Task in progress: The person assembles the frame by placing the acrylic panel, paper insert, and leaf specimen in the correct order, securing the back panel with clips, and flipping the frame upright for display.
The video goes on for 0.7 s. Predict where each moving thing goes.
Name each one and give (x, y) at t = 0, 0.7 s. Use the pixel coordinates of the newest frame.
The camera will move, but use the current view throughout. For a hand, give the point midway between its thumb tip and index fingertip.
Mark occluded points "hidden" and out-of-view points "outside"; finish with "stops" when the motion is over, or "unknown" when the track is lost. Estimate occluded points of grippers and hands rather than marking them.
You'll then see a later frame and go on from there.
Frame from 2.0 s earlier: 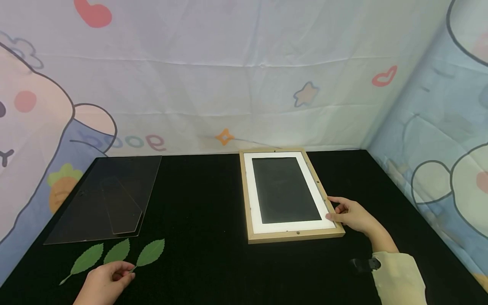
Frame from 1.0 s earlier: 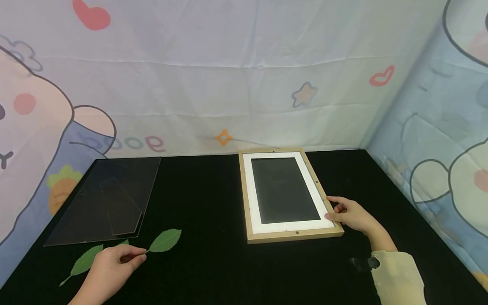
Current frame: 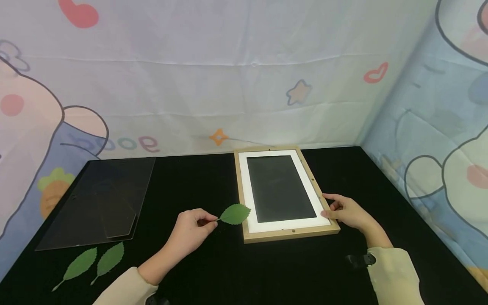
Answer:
green serrated leaf: (235, 214) (273, 201)
left hand: (217, 219) (254, 205)

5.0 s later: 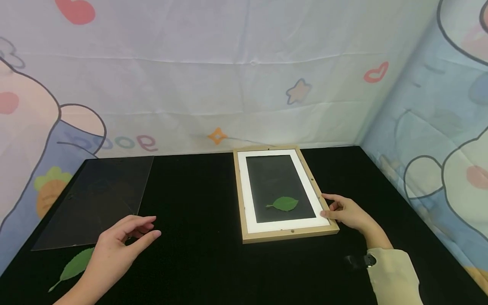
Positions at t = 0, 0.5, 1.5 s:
left hand: (163, 220) (128, 237) (107, 265)

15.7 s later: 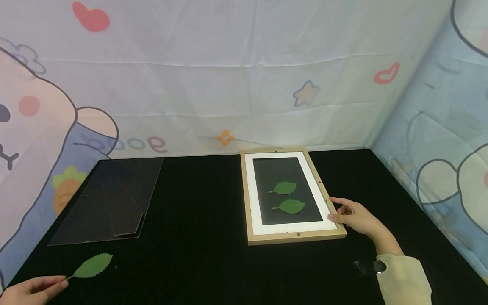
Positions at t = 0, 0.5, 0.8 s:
green serrated leaf: hidden (107, 247) (130, 235)

